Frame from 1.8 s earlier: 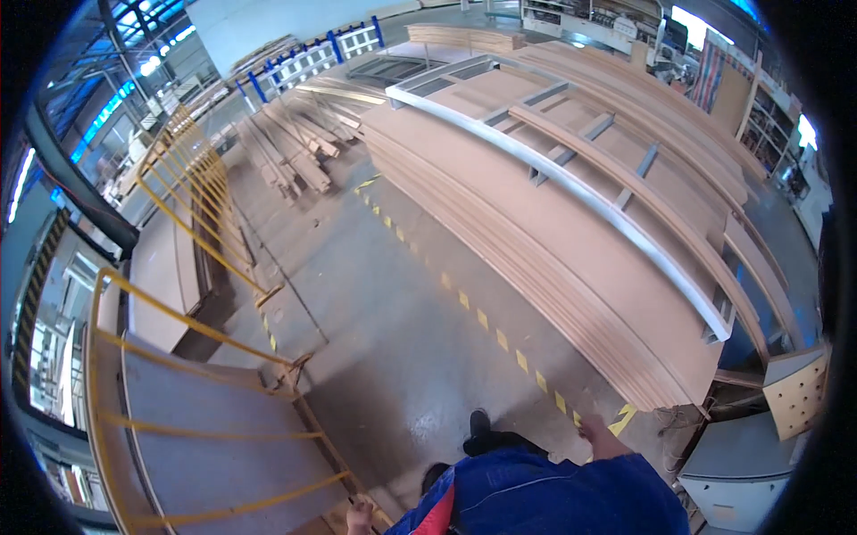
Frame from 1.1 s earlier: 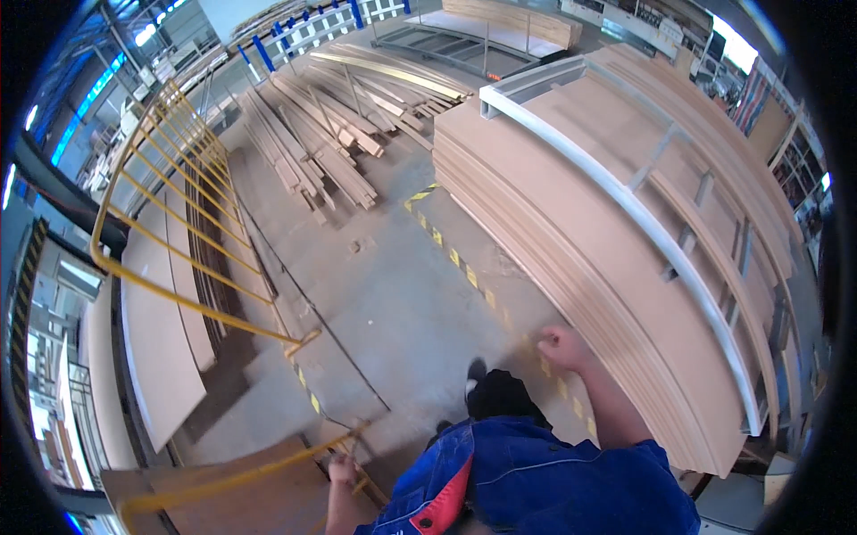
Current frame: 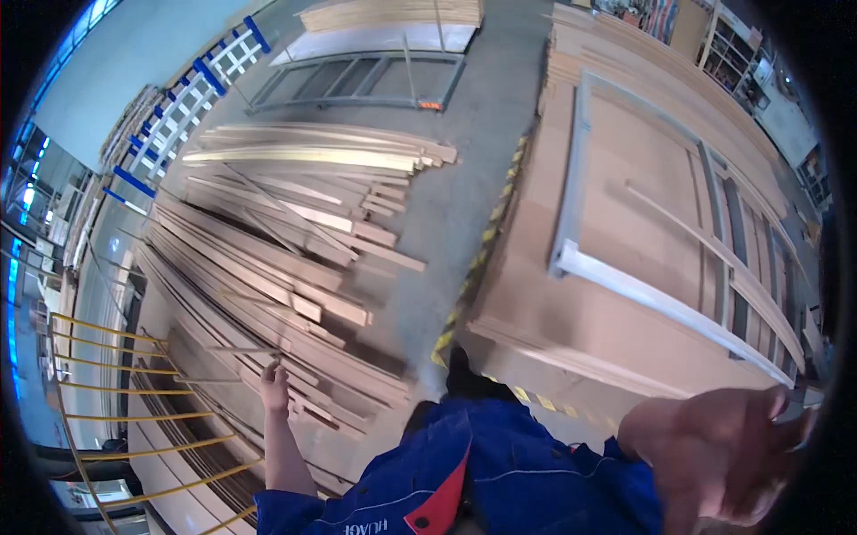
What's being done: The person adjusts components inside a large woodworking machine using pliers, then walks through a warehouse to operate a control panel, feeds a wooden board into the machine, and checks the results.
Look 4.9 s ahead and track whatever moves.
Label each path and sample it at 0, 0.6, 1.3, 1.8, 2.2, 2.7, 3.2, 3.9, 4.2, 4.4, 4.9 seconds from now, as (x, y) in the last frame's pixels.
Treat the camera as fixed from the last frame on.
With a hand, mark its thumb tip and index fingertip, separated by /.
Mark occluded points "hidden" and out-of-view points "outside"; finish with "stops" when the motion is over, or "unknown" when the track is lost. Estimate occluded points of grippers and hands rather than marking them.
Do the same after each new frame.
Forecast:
left hand: (279, 367)/(279, 362) (310, 341)/(309, 345) (328, 196)/(322, 202) (398, 147)/(394, 152) (440, 34)/(440, 35) (423, 42)/(420, 45) outside (536, 7)/(537, 8) (574, 4)/(575, 5) (592, 7)/(594, 7) (622, 36)/(622, 37)

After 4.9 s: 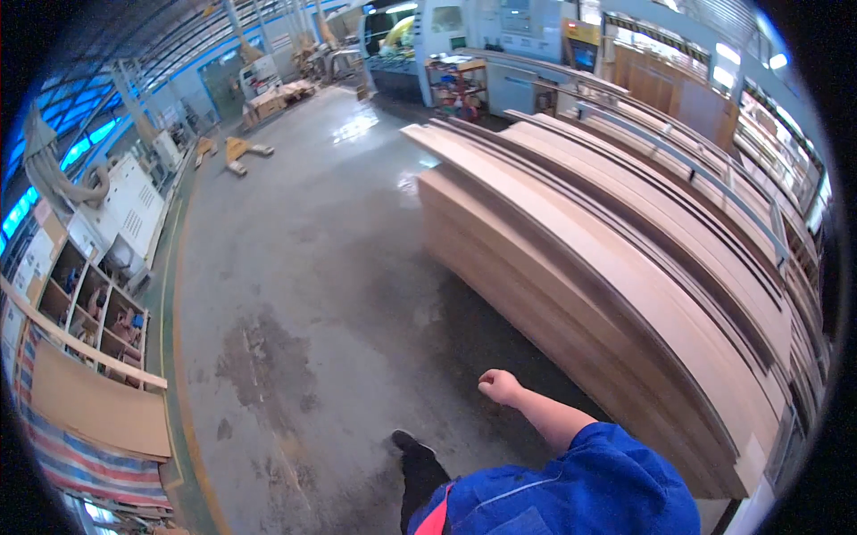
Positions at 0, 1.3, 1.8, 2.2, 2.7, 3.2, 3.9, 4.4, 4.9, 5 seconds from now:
long flat wooden board: (556, 68) (556, 68) (556, 68) (556, 68) (556, 68) (556, 68) (512, 73) (510, 69) (519, 76) (519, 75)
left hand: (372, 528)/(362, 527) (286, 219)/(282, 224) (326, 176)/(323, 179) (370, 154)/(367, 157) (437, 72)/(437, 72) (470, 62)/(469, 62) (500, 62)/(490, 62) (491, 64)/(481, 62) (504, 51)/(499, 46) (511, 44)/(508, 38)
right hand: (481, 387)/(482, 384) (376, 155)/(381, 156) (404, 112)/(408, 113) (439, 100)/(443, 100) (481, 95)/(486, 97) (512, 73)/(517, 72) (542, 77)/(546, 71) (529, 72)/(534, 69) (527, 71)/(533, 68) unknown

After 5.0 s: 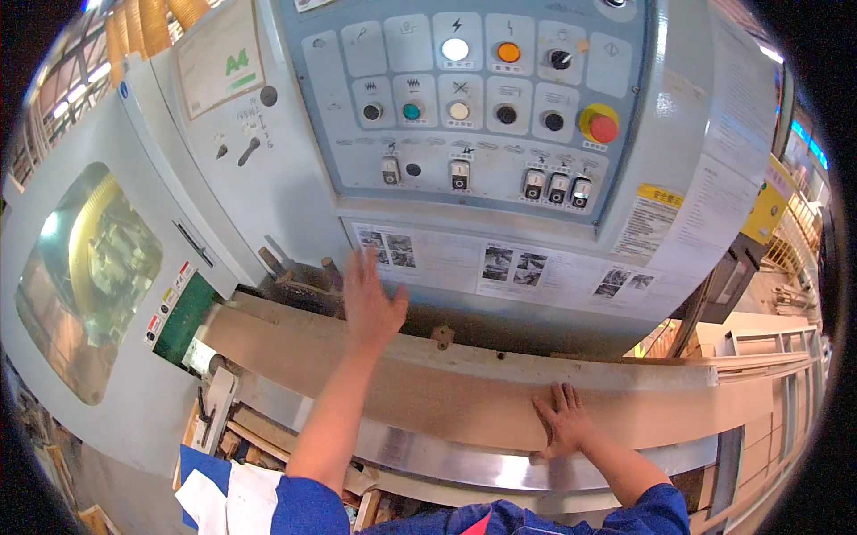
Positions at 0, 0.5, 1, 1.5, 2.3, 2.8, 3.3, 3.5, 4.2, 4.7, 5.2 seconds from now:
long flat wooden board: (473, 404) (493, 406) (396, 378) (382, 371) (359, 385) (377, 378) (388, 394) stops
left hand: (398, 289)/(368, 252) (503, 240)/(508, 185) (542, 239)/(544, 202) (553, 226)/(550, 192) (474, 425)/(474, 375) outside outside outside outside outside unknown

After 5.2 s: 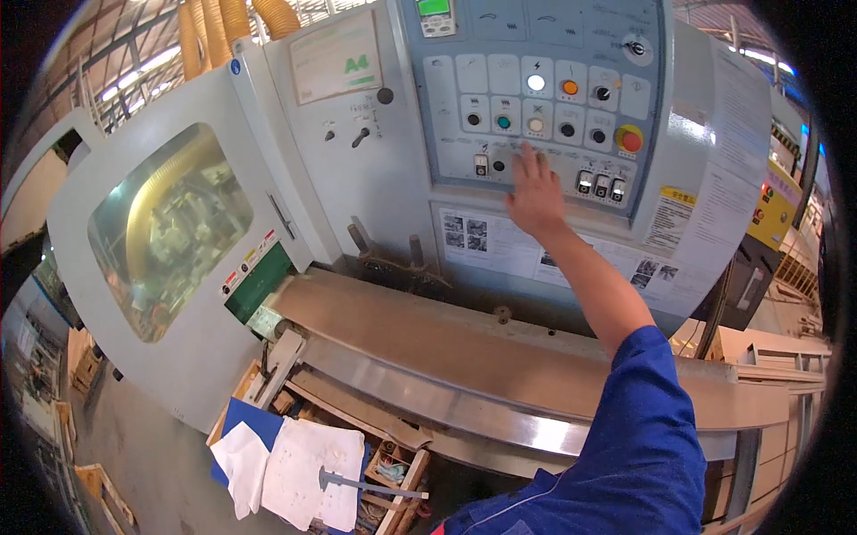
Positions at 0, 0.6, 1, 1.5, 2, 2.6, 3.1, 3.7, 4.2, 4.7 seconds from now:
long flat wooden board: (509, 364) (509, 364) (439, 362) (455, 345) (515, 367) (462, 354) (444, 359) (440, 352) stops
right hand: (514, 195)/(519, 161) (487, 183)/(491, 155) (483, 394)/(478, 338) (482, 400)/(479, 347) (473, 402)/(470, 351) (474, 403)/(471, 346) (477, 397)/(471, 342) (364, 463)/(356, 443) (243, 525)/(236, 513) (172, 459)/(172, 447)

